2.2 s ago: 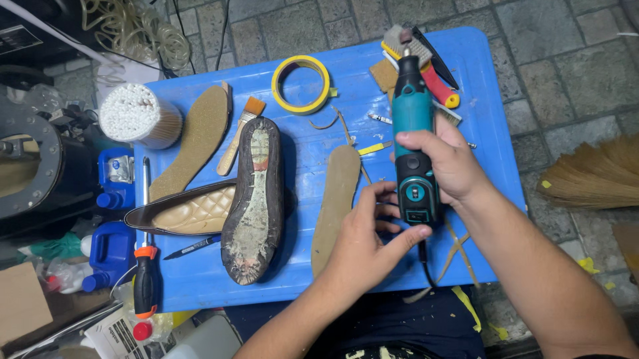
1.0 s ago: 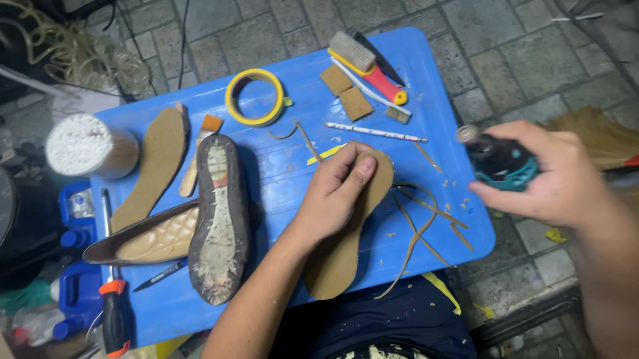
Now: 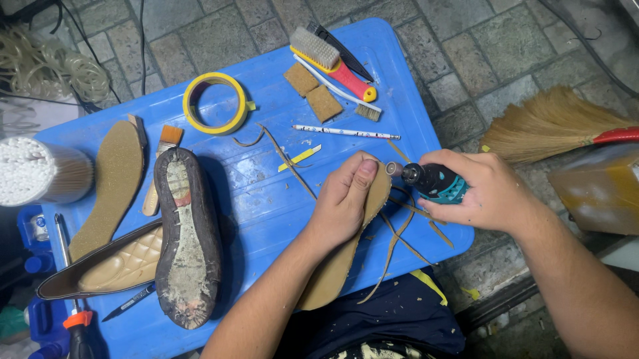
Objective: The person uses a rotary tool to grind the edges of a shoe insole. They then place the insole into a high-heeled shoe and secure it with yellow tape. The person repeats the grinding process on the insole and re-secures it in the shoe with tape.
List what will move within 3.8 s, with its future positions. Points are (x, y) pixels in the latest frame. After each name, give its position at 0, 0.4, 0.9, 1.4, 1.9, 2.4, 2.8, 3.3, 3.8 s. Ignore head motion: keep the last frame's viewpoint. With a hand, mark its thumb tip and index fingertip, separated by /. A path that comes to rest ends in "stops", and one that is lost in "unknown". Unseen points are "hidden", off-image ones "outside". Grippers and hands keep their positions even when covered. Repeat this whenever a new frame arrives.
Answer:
teal and black rotary tool: (437, 182) (439, 185) (434, 195) (432, 192) (424, 201) (426, 196) (421, 203) (423, 199) (418, 201)
left hand: (371, 163)/(386, 176) (370, 160)/(381, 176) (368, 159)/(376, 176) (364, 156)/(373, 175) (358, 153)/(376, 175) (356, 154)/(375, 173) (356, 151)/(373, 172) (352, 149)/(373, 168) (350, 148)/(370, 163)
right hand: (424, 206)/(421, 169) (424, 206)/(421, 173) (426, 214)/(422, 181) (422, 210)/(419, 178) (420, 213)/(413, 186) (418, 212)/(413, 181) (418, 217)/(412, 187) stops

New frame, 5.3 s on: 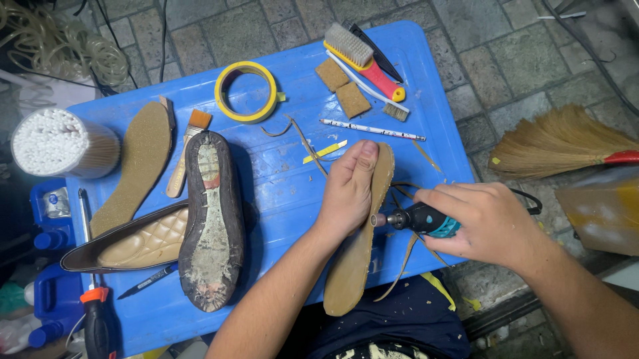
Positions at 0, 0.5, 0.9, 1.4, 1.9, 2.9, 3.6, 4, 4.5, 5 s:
teal and black rotary tool: (423, 220) (455, 187) (446, 200) (444, 198) (437, 205) (430, 206) (423, 215) (421, 221) (427, 208) (477, 201)
tan shoe insole: (362, 231) (364, 240) (362, 240) (363, 239) (362, 238) (359, 235) (359, 235) (359, 237) (360, 236) (355, 215)
left hand: (370, 145)/(387, 165) (380, 159)/(395, 178) (376, 155)/(394, 175) (375, 155)/(390, 177) (372, 152)/(389, 173) (364, 148)/(383, 170) (361, 146)/(381, 169) (363, 149)/(383, 171) (358, 148)/(378, 167) (364, 170)/(371, 154)
right hand: (427, 235)/(423, 195) (440, 208)/(443, 170) (435, 215)/(433, 183) (434, 216)/(431, 183) (433, 220)/(429, 188) (424, 225)/(425, 190) (422, 235)/(422, 194) (423, 237)/(419, 196) (421, 227)/(422, 191) (457, 217)/(460, 182)

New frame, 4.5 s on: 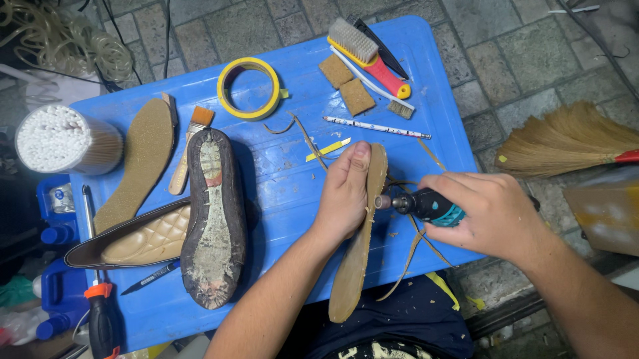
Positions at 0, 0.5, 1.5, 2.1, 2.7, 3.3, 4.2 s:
teal and black rotary tool: (431, 206) (482, 200) (475, 182) (469, 183) (452, 185) (466, 183) (457, 176)
tan shoe insole: (362, 233) (358, 212) (328, 178) (346, 173) (378, 195) (395, 174) (393, 160)
left hand: (361, 145)/(382, 165) (368, 167)/(375, 151) (337, 192)/(349, 165) (341, 173)/(344, 154) (376, 201)/(368, 176) (377, 162)/(397, 164) (381, 162)/(400, 161)
right hand: (424, 225)/(426, 189) (461, 215)/(465, 181) (463, 199)/(465, 164) (459, 206)/(455, 171) (440, 219)/(437, 182) (444, 222)/(442, 185) (441, 191)/(448, 161)

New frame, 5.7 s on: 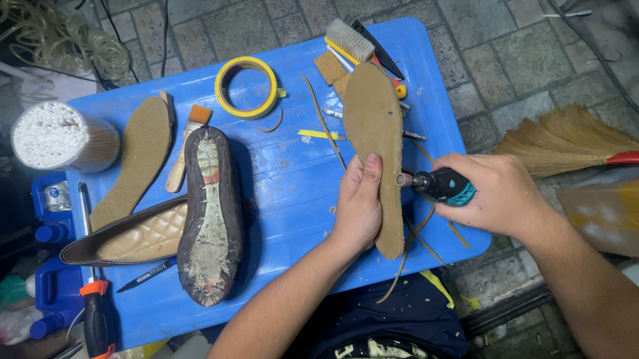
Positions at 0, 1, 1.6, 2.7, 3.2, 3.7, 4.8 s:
teal and black rotary tool: (445, 185) (443, 188) (439, 192) (439, 196) (437, 201) (436, 199) (434, 210)
tan shoe insole: (385, 160) (384, 158) (381, 157) (378, 155) (375, 152) (375, 153) (369, 153)
left hand: (371, 156)/(389, 162) (370, 152)/(387, 157) (367, 150)/(385, 156) (364, 147)/(382, 152) (360, 142)/(377, 153) (361, 143)/(378, 154) (355, 141)/(372, 154)
right hand: (437, 203)/(437, 174) (435, 202)/(436, 175) (437, 206)/(433, 177) (435, 211)/(432, 180) (434, 214)/(430, 185) (435, 213)/(430, 183) (431, 227)/(430, 194)

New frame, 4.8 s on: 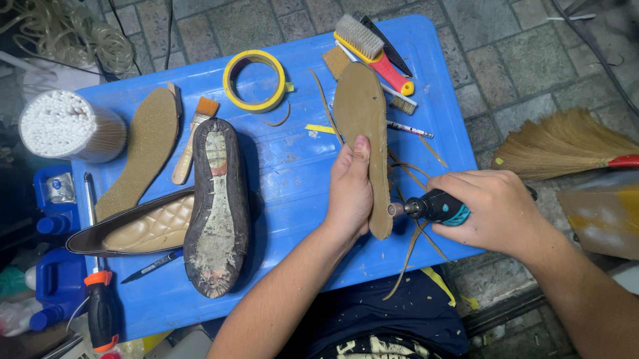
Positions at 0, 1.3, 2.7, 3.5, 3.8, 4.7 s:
teal and black rotary tool: (438, 207) (483, 193) (476, 194) (473, 201) (472, 204) (470, 206)
tan shoe insole: (374, 151) (359, 153) (387, 189) (383, 185) stops
left hand: (360, 138)/(377, 152) (375, 174)/(353, 145) (425, 234)/(430, 179) (421, 227)/(423, 171) (420, 223)/(421, 168) (422, 216)/(420, 162)
right hand: (435, 225)/(435, 192) (461, 202)/(471, 173) (461, 208)/(464, 180) (457, 214)/(462, 185) stops

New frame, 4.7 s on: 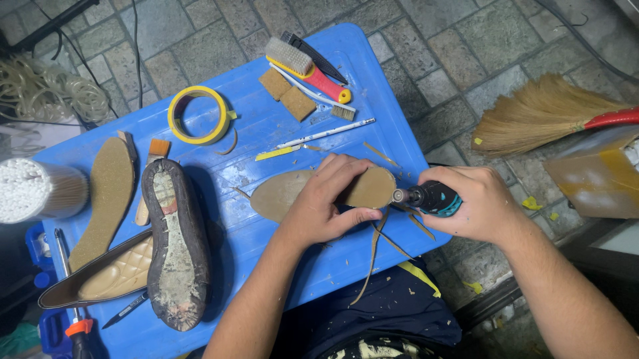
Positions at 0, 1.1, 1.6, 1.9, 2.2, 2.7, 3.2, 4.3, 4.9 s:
teal and black rotary tool: (433, 198) (444, 184) (432, 169) (429, 168) (424, 167) (415, 176) (401, 192) (388, 215) (391, 219)
tan shoe insole: (334, 191) (338, 177) (343, 208) (347, 211) (344, 215) (343, 216) (340, 216) (335, 210) (335, 200)
left hand: (379, 220)/(369, 166) (370, 189)/(345, 147) (353, 152)/(359, 153) (351, 153)/(355, 157) (347, 156)/(354, 158) (344, 154)/(353, 158) (335, 151)/(348, 158) (323, 144)/(338, 151) (312, 140)/(327, 142)
right hand: (421, 213)/(424, 184) (425, 197)/(431, 167) (414, 183)/(421, 149) (412, 182)/(418, 148) (409, 181)/(415, 146) (401, 192)/(405, 160) (398, 203)/(397, 177) (392, 225)/(385, 193) (396, 227)/(388, 197)

